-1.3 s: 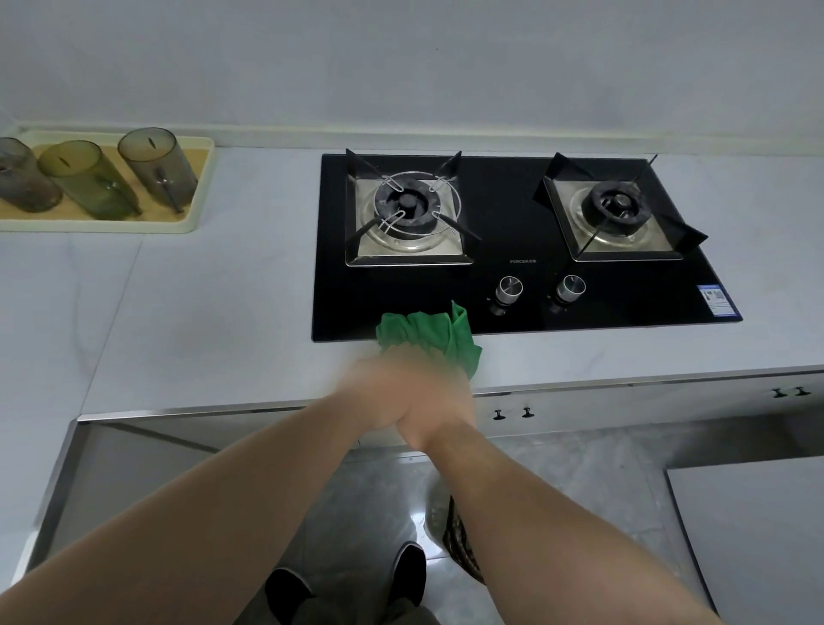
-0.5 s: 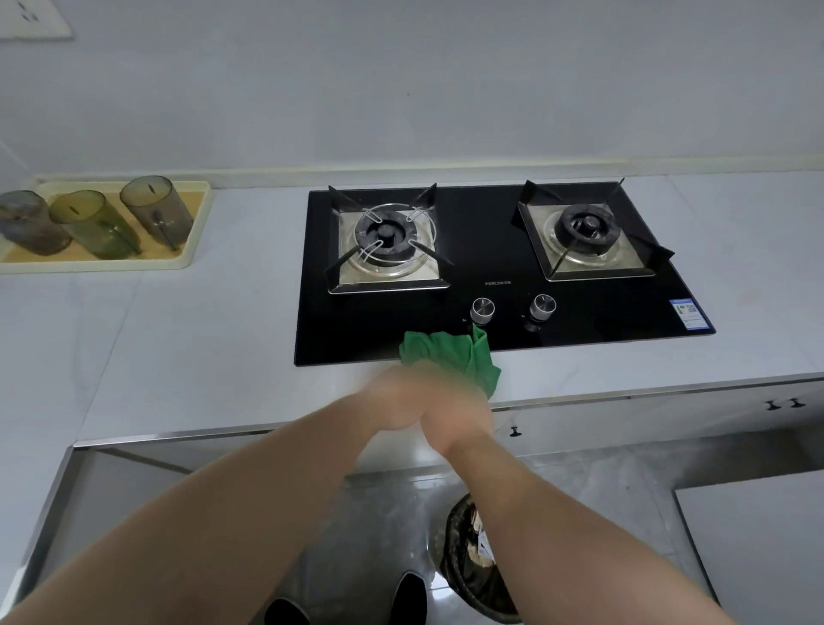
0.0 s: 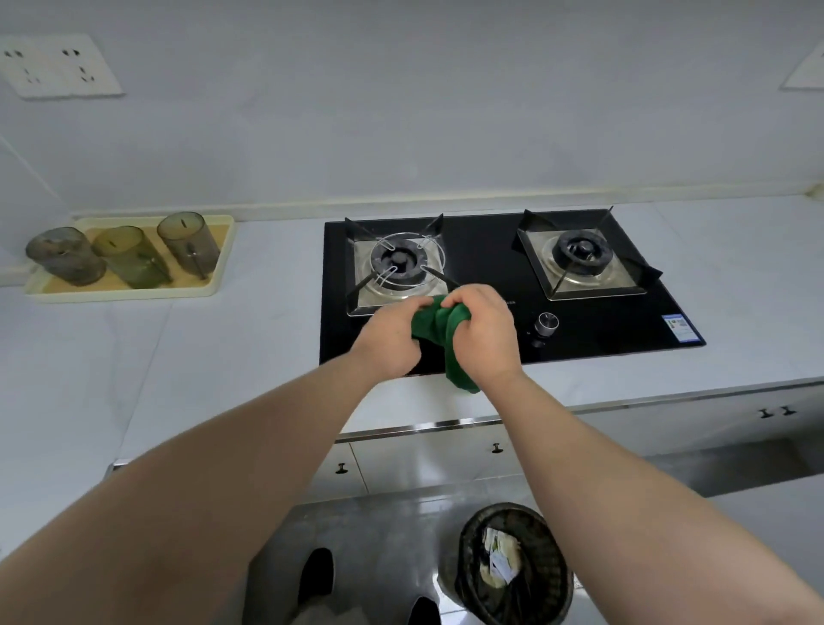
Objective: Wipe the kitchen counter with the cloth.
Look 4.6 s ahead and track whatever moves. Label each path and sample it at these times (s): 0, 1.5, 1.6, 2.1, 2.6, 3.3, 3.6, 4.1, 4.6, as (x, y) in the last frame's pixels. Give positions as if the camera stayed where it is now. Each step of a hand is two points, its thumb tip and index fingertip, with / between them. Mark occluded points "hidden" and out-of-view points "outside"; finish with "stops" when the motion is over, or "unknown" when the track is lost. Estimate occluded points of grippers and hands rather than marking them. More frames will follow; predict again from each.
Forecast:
green cloth: (443, 332) (395, 314) (417, 316) (462, 332) (495, 374) (539, 290) (533, 292) (536, 307) (548, 348)
left hand: (412, 342)/(432, 300) (378, 361)/(398, 318) (399, 362)/(418, 318) (440, 376)/(470, 345) (485, 377)/(504, 373) (538, 265)/(560, 259) (519, 307)/(545, 291) (507, 323)/(507, 324) (529, 367)/(526, 367)
right hand: (474, 325)/(445, 308) (402, 354)/(406, 326) (421, 354)/(426, 324) (464, 371)/(465, 365) (515, 387)/(505, 392) (559, 283)/(560, 268) (530, 326)/(529, 308) (517, 341)/(516, 342) (550, 384)/(544, 384)

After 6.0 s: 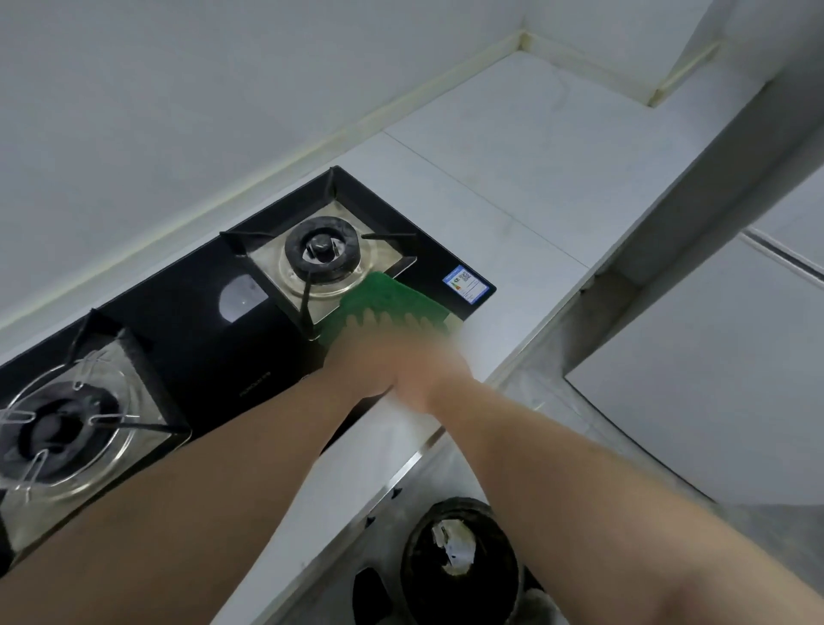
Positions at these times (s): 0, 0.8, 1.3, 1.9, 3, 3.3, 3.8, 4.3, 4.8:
green cloth: (384, 307) (471, 272) (560, 281) (495, 296) (363, 447) (322, 513) (304, 558) (273, 592) (281, 591)
left hand: (384, 352)/(377, 308) (479, 307)/(480, 294) (558, 285)/(570, 253) (496, 388)/(501, 386) outside outside outside outside outside
right hand: (401, 366)/(391, 316) (493, 313)/(483, 293) (542, 305)/(563, 246) (499, 339)/(508, 312) (374, 477)/(363, 452) (339, 533)/(325, 511) (297, 537)/(259, 527) (313, 583)/(273, 596) (330, 580)/(293, 584)

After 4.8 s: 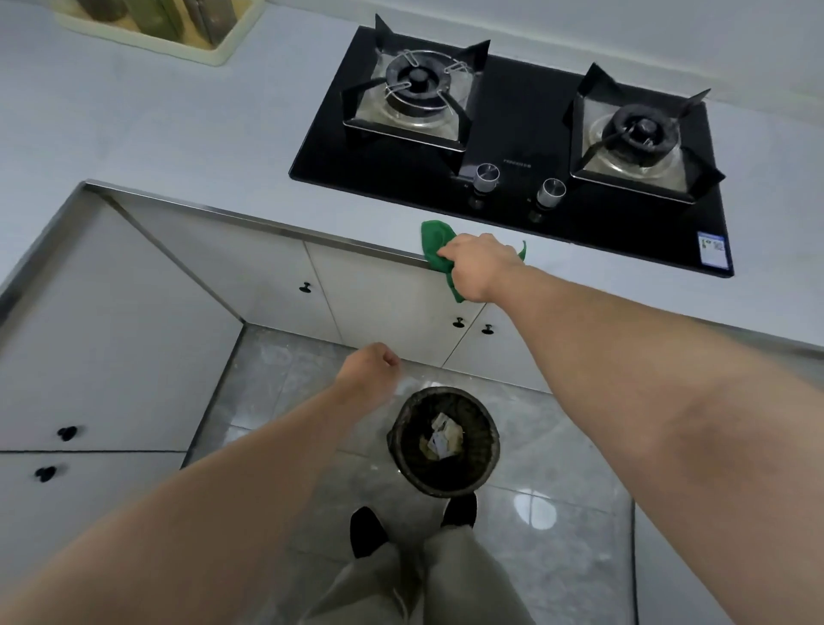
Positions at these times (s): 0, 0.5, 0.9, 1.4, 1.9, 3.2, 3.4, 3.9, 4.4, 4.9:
green cloth: (442, 250) (441, 250) (445, 255) (487, 303) (526, 246) (584, 254) (543, 270) (524, 260) (544, 262) (506, 306)
left hand: (392, 361)/(396, 371) (396, 336)/(403, 343) (403, 323)/(409, 331) (420, 330)/(437, 334) (428, 286)/(444, 279) (496, 241)/(520, 221) (494, 241)/(523, 219) (464, 249)/(502, 227) (443, 266)/(484, 249) (456, 275)/(499, 262)
right hand: (469, 271)/(442, 259) (470, 275)/(440, 253) (470, 264)/(439, 254) (509, 294)/(482, 279) (525, 283)/(520, 261) (566, 283)/(571, 245) (551, 289)/(526, 267) (518, 279)/(497, 255) (558, 271)/(549, 240) (515, 324)/(521, 289)

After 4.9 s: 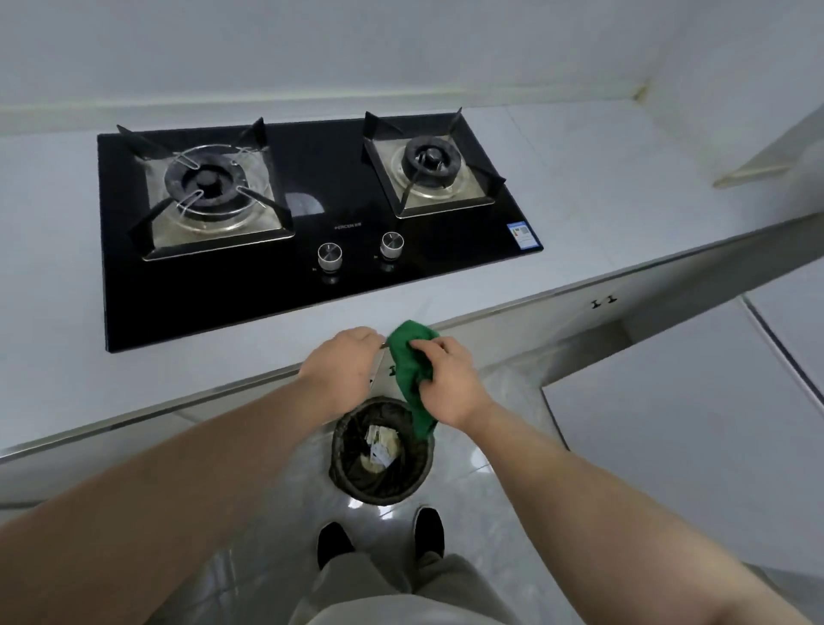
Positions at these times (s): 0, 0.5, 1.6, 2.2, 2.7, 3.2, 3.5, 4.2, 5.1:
green cloth: (411, 367) (522, 379) (772, 244) (750, 162) (721, 117) (720, 85) (713, 86) (714, 96) (724, 98)
left hand: (356, 368)/(386, 335) (519, 400)/(514, 355) (800, 177)/(782, 176) (753, 137)/(740, 126) (788, 49)/(783, 55) (791, 17)/(776, 29) (773, 17)/(754, 31) (729, 29)/(720, 39) (725, 49)/(715, 74)
right hand: (427, 381)/(414, 345) (518, 330)/(534, 342) outside outside/(823, 121) (722, 112)/(695, 129) (709, 110)/(690, 117) (738, 104)/(718, 116) (793, 89)/(789, 93) (753, 64)/(751, 68)

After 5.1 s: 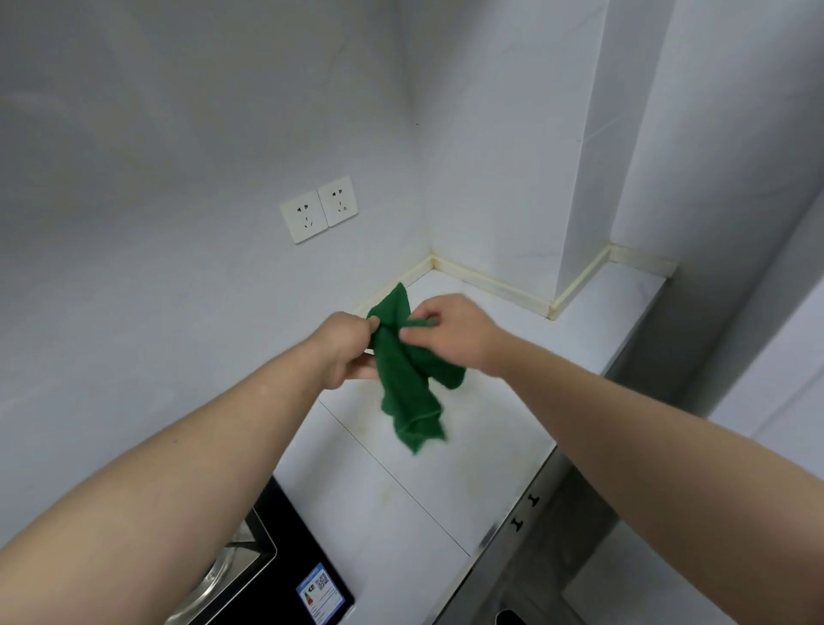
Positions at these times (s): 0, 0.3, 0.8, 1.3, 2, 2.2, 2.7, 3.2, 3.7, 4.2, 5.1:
green cloth: (408, 367) (397, 403) (400, 378) (403, 391) (415, 405) (400, 410) (432, 378) (458, 363) (444, 288) (430, 279) (469, 301)
left hand: (377, 319)/(390, 339) (398, 361)/(391, 361) (392, 328)/(392, 340) (399, 313)/(395, 330) (389, 312)/(394, 327) (401, 349)/(391, 350) (382, 323)/(381, 327) (434, 339)/(429, 328) (412, 281)/(414, 281) (423, 297)/(424, 286) (472, 313)/(471, 303)
right hand: (402, 334)/(406, 334) (442, 359)/(413, 365) (423, 347)/(409, 327) (399, 350)/(406, 327) (397, 359)/(392, 320) (426, 373)/(410, 337) (447, 347)/(456, 340) (473, 331)/(476, 319) (445, 272)/(439, 269) (447, 286)/(433, 277) (492, 307)/(475, 300)

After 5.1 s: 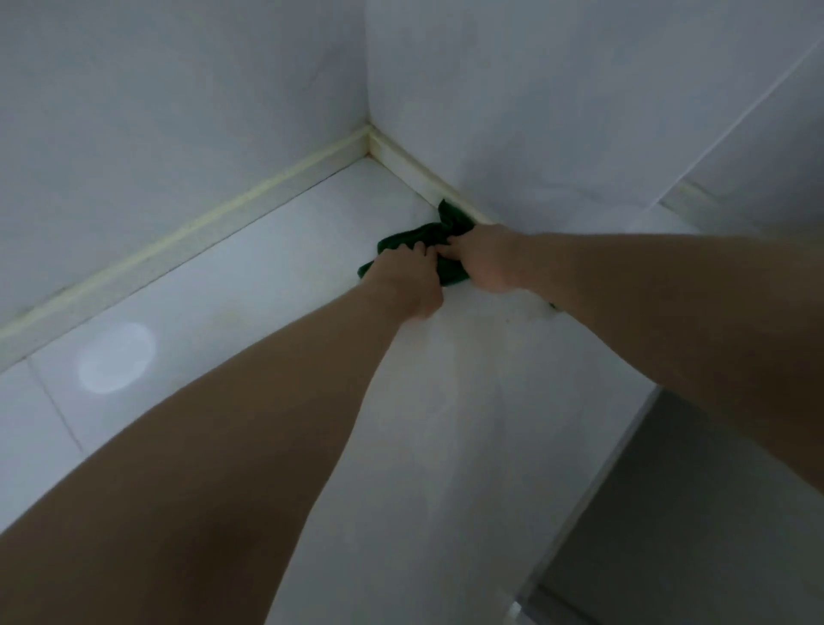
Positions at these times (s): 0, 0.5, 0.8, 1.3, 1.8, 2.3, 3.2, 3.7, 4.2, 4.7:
green cloth: (425, 245) (496, 299) (515, 339) (477, 447) (396, 582) (403, 594) (597, 346) (557, 424) (427, 602) outside
left hand: (426, 274)/(426, 247) (494, 339)/(496, 299) (495, 368)/(515, 331) (441, 466)/(483, 426) (332, 595)/(403, 547) (355, 537)/(373, 544) (547, 340)/(581, 323) (493, 414)/(544, 397) (341, 585)/(417, 564) outside
right hand: (463, 265)/(435, 241) (522, 334)/(507, 301) (539, 373)/(539, 366) (497, 487)/(507, 505) outside (440, 579)/(433, 563) (587, 393)/(584, 344) (554, 479)/(546, 437) outside/(404, 618) outside

